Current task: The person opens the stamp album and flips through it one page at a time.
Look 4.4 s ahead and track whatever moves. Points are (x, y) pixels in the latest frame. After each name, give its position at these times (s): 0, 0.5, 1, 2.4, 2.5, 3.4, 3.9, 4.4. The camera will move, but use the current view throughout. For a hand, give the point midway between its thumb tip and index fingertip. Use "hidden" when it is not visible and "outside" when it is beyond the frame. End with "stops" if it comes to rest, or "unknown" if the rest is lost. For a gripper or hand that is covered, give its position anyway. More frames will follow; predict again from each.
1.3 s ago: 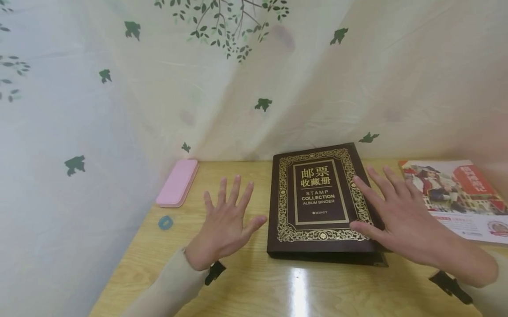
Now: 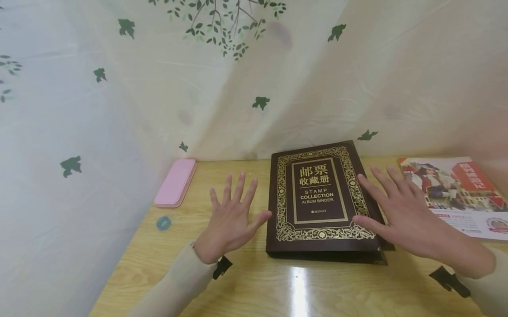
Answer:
dark brown stamp album binder: (322, 200) (322, 200) (321, 200) (328, 201) (327, 201) (313, 204) (308, 206) (292, 207)
left hand: (264, 195) (271, 208) (279, 214) (315, 194) (317, 192) (285, 182) (256, 180) (203, 180)

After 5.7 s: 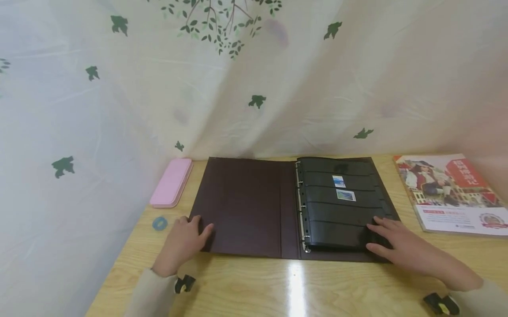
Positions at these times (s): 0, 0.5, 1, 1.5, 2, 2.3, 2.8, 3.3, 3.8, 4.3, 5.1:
left hand: (205, 222) (215, 233) unknown
right hand: (366, 236) (366, 233) (366, 233) (375, 222) (379, 221) (378, 219) (374, 218) (377, 213) (375, 209) (364, 207) (351, 203)

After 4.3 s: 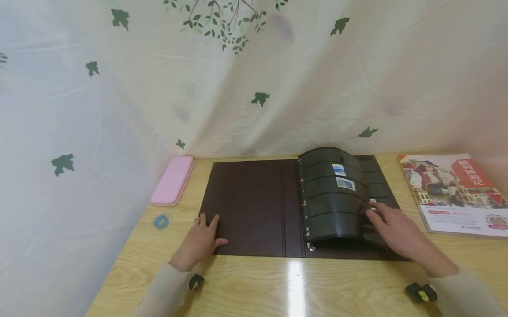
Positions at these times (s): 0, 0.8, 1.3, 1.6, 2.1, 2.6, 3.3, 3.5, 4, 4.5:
left hand: (223, 228) (223, 229) (223, 229) (224, 229) (223, 229) (244, 216) (283, 200) (294, 193) (296, 183) (274, 181)
right hand: (368, 207) (356, 203) (388, 193) (398, 191) (396, 188) (387, 182) (355, 181) (347, 183) (323, 193) (300, 213)

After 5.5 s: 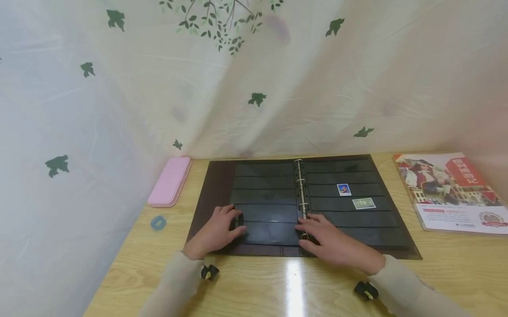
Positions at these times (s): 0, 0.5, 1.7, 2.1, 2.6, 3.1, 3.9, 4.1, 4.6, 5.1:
right hand: (299, 234) (340, 225) (383, 217) (384, 215) (385, 215) (386, 215) (388, 212) (385, 209) (377, 206) (369, 204)

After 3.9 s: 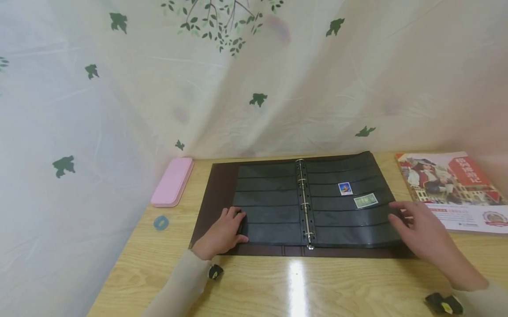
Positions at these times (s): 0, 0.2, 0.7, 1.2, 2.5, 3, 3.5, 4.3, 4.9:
right hand: (389, 211) (387, 209) (378, 205) (370, 203) (347, 182) (342, 179) (338, 180) (327, 184) (317, 192)

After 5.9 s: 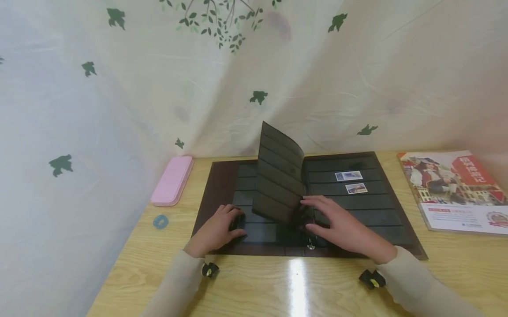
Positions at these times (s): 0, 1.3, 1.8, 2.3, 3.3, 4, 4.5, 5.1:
left hand: (245, 222) (281, 220) (282, 224) (279, 225) (263, 228) (260, 223) stops
right hand: (304, 214) (300, 220) (309, 212) (307, 212) (296, 215) (299, 212) (301, 211) (340, 206)

